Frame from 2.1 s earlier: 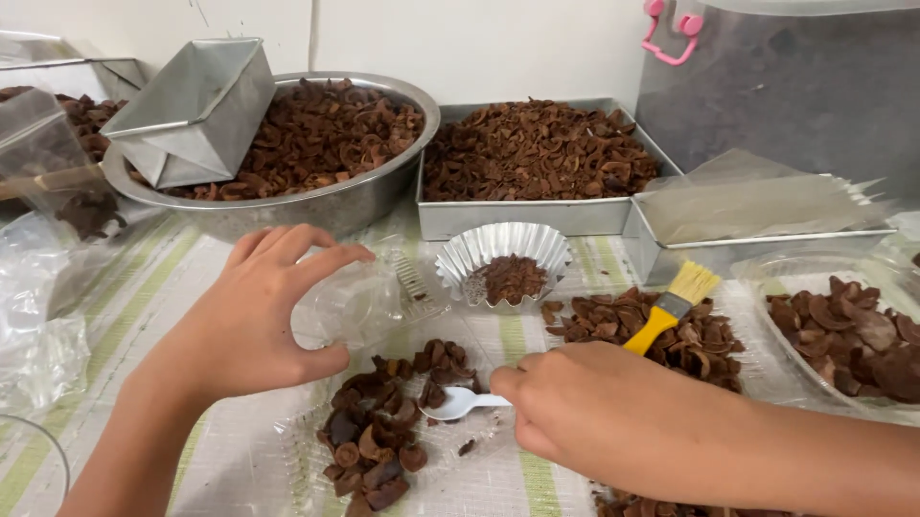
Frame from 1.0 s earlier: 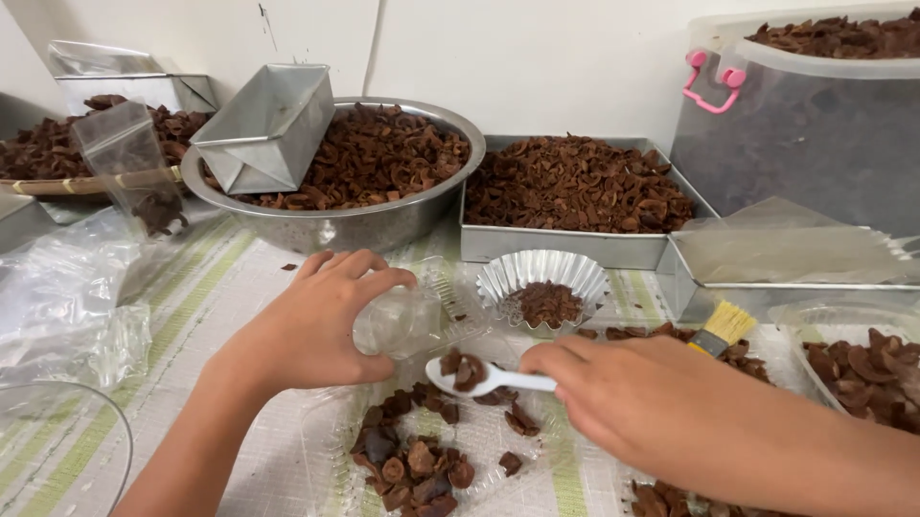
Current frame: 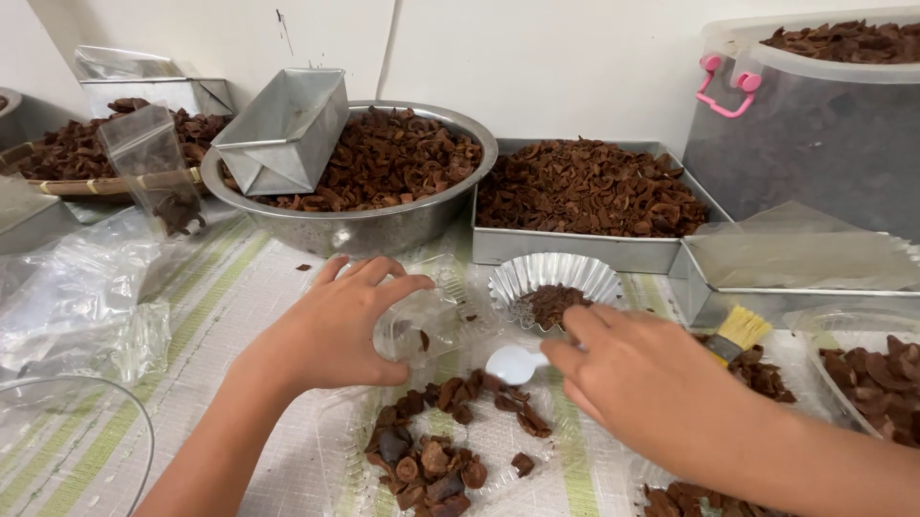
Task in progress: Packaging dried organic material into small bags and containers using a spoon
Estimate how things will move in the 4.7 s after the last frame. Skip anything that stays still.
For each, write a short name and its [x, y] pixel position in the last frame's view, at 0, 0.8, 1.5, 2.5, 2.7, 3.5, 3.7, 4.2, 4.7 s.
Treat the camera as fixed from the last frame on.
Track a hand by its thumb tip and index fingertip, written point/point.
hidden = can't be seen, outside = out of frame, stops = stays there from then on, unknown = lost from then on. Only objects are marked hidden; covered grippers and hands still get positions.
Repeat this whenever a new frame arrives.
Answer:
white plastic spoon: [529, 360] [447, 448] [507, 304] [472, 428] [446, 464] [494, 328] [465, 294] [509, 337] [512, 366]
small clear zip bag: [417, 327] [418, 324] [425, 318] [436, 317] [434, 316] [403, 289] [408, 293] [384, 264] [401, 272]
left hand: [403, 377]/[432, 287] [409, 376]/[433, 290] [425, 363]/[438, 283] [426, 369]/[432, 276] [424, 369]/[431, 276] [419, 329]/[424, 252] [418, 335]/[437, 250] [407, 293]/[411, 218] [426, 304]/[428, 230]
right hand: [570, 377]/[567, 359] [480, 439]/[450, 443] [564, 304]/[535, 303] [519, 416]/[495, 406] [489, 444]/[470, 451] [554, 310]/[530, 324] [525, 264]/[506, 290] [564, 328]/[552, 320] [547, 377]/[562, 363]

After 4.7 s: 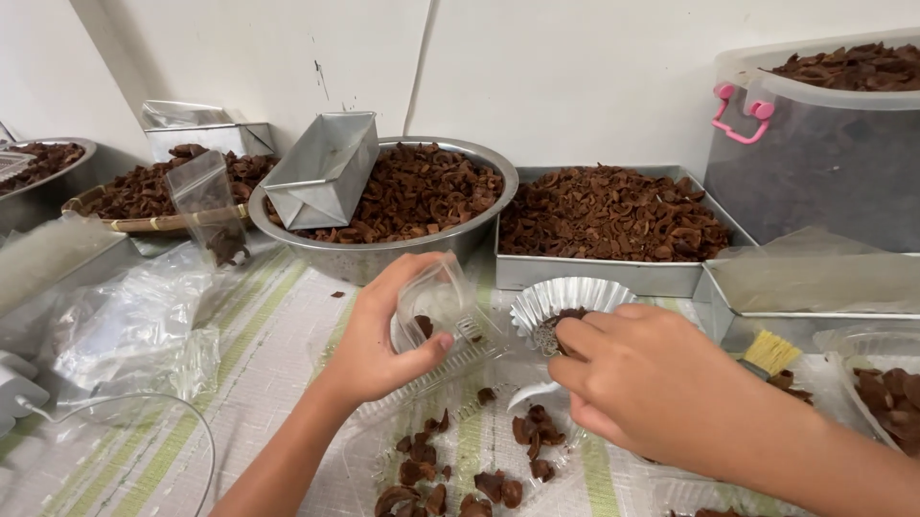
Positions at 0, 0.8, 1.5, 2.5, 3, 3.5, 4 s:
white plastic spoon: [538, 391] [544, 425] [537, 445] [482, 485] [495, 413] [520, 336] [510, 311]
small clear zip bag: [431, 302] [445, 315] [439, 307] [442, 305] [402, 292] [463, 339] [446, 328]
left hand: [455, 331]/[456, 261] [467, 342]/[468, 266] [459, 329]/[461, 263] [460, 328]/[462, 263] [432, 315]/[420, 254] [484, 381]/[481, 299] [475, 346]/[470, 284]
right hand: [572, 401]/[587, 388] [522, 449]/[546, 443] [528, 422]/[540, 423] [525, 469]/[540, 457] [549, 402]/[561, 403] [555, 346]/[573, 330] [561, 321]/[577, 312]

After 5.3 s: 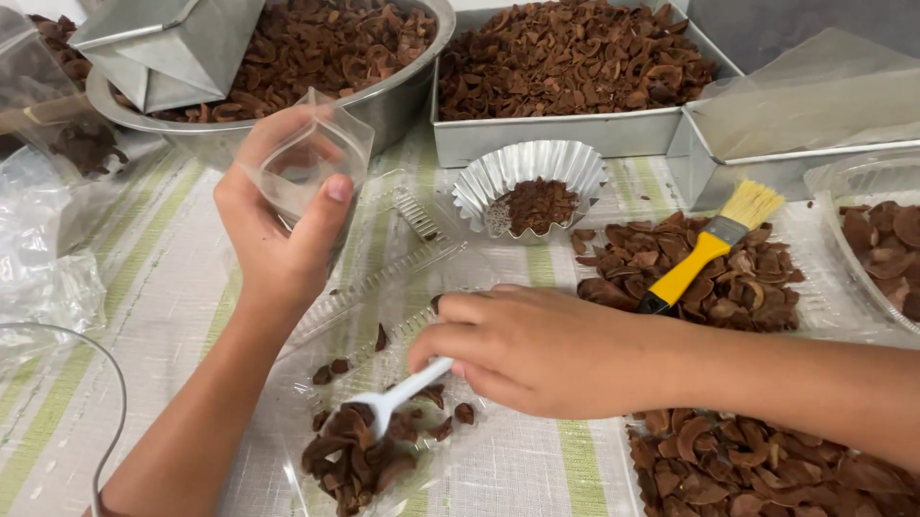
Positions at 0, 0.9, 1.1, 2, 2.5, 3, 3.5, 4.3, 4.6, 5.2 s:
white plastic spoon: [392, 398] [412, 315] [446, 232] [388, 338] [392, 395] [480, 275] [480, 356] [424, 405] [413, 412] [413, 343]
small clear zip bag: [305, 169] [261, 167] [296, 185] [293, 153] [308, 155] [315, 158] [335, 166] stops
left hand: [343, 175]/[331, 118] [311, 190]/[270, 97] [346, 237]/[312, 128] [329, 167]/[307, 108] [344, 171]/[327, 114] [349, 173]/[331, 116] [368, 179]/[344, 117] [370, 181]/[342, 119] [374, 181]/[344, 119] [365, 185]/[342, 112]
right hand: [457, 373]/[422, 374] [489, 280]/[452, 295] [528, 205]/[485, 223] [471, 321]/[440, 309] [475, 346]/[427, 363] [539, 239]/[520, 255] [547, 322]/[530, 352] [486, 370]/[452, 363] [472, 375]/[458, 382] [483, 300]/[465, 324]

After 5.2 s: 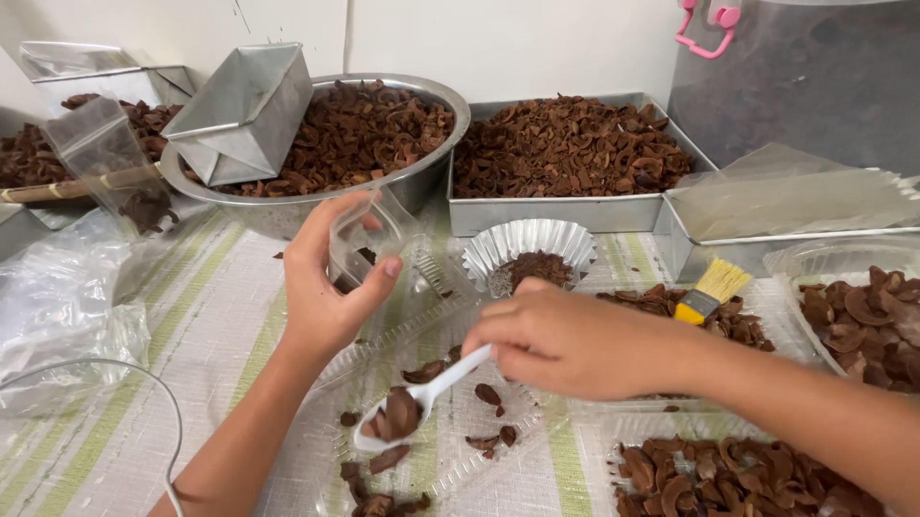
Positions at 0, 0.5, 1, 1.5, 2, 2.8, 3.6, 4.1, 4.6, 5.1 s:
white plastic spoon: [425, 392] [438, 272] [479, 308] [505, 377] [468, 397] [451, 350] [448, 342] [399, 405] [392, 425] [417, 389]
small clear zip bag: [372, 241] [397, 269] [375, 255] [384, 257] [387, 259] [394, 260] [394, 258] [397, 258] [399, 260] [378, 251]
left hand: [394, 254]/[378, 196] [425, 308]/[416, 227] [407, 267]/[392, 205] [411, 274]/[400, 209] [421, 273]/[400, 204] [425, 279]/[405, 212] [424, 277]/[403, 212] [426, 278]/[411, 216] [428, 280]/[413, 218] [411, 265]/[391, 209]
right hand: [488, 355]/[472, 376] [523, 262]/[488, 302] [496, 284]/[471, 295] [484, 357]/[486, 373] [471, 308]/[467, 346] [504, 264]/[485, 292] [487, 283]/[465, 310] [450, 377]/[430, 381] [445, 427]/[453, 423] [464, 378]/[466, 387]

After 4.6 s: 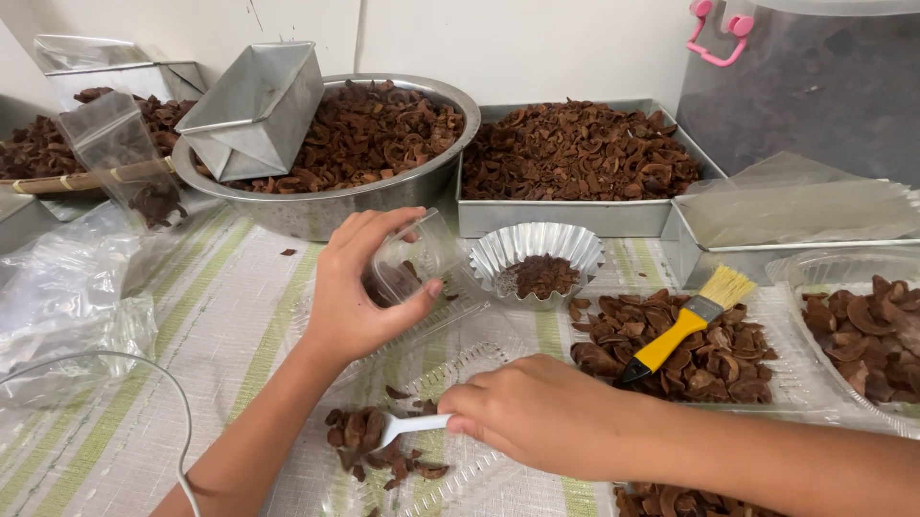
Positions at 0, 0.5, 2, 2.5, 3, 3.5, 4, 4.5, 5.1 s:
white plastic spoon: [400, 425] [427, 390] [527, 402] [397, 428] [396, 400] [450, 299] [486, 397] [442, 368] [436, 313]
small clear zip bag: [411, 260] [391, 251] [384, 253] [386, 247] [388, 249] [385, 260] [378, 253] stops
left hand: [439, 281]/[426, 218] [423, 265]/[405, 209] [412, 269]/[396, 203] [414, 261]/[390, 202] [414, 262]/[391, 202] [426, 282]/[398, 214] [404, 271]/[386, 203] stops
right hand: [453, 429]/[460, 425] [474, 379]/[475, 388] [552, 374]/[561, 387] [442, 395]/[437, 396] [440, 391]/[422, 382] [499, 295]/[474, 300] [517, 359]/[508, 382] [480, 352]/[506, 354] [499, 295]/[472, 317]

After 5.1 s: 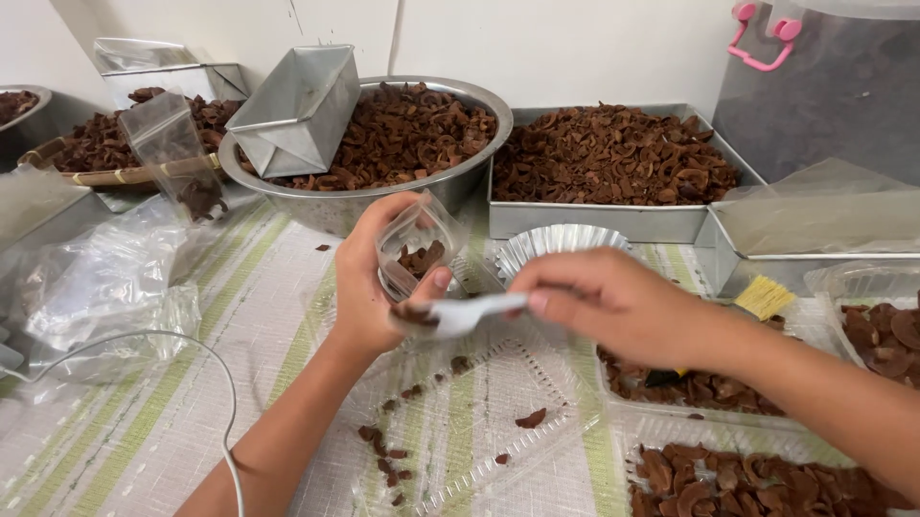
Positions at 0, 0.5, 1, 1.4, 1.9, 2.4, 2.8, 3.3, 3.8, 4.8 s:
white plastic spoon: [474, 309] [565, 374] [556, 326] [547, 408] [472, 395] [551, 352] [507, 417] [515, 434] [529, 344] [451, 407]
left hand: [452, 269]/[427, 202] [455, 269]/[437, 204] [454, 270]/[438, 205] [455, 268]/[436, 203] [457, 269]/[438, 206] [458, 271]/[439, 206] [456, 271]/[439, 206] [456, 271]/[440, 208] stops
right hand: [538, 294]/[509, 315] [603, 347]/[613, 378] [590, 332]/[597, 334] [594, 435]/[610, 436] [542, 430]/[495, 393] [541, 359]/[533, 364] [515, 431]/[495, 431] [519, 447]/[542, 434] [520, 362]/[521, 382] [484, 360]/[487, 364]

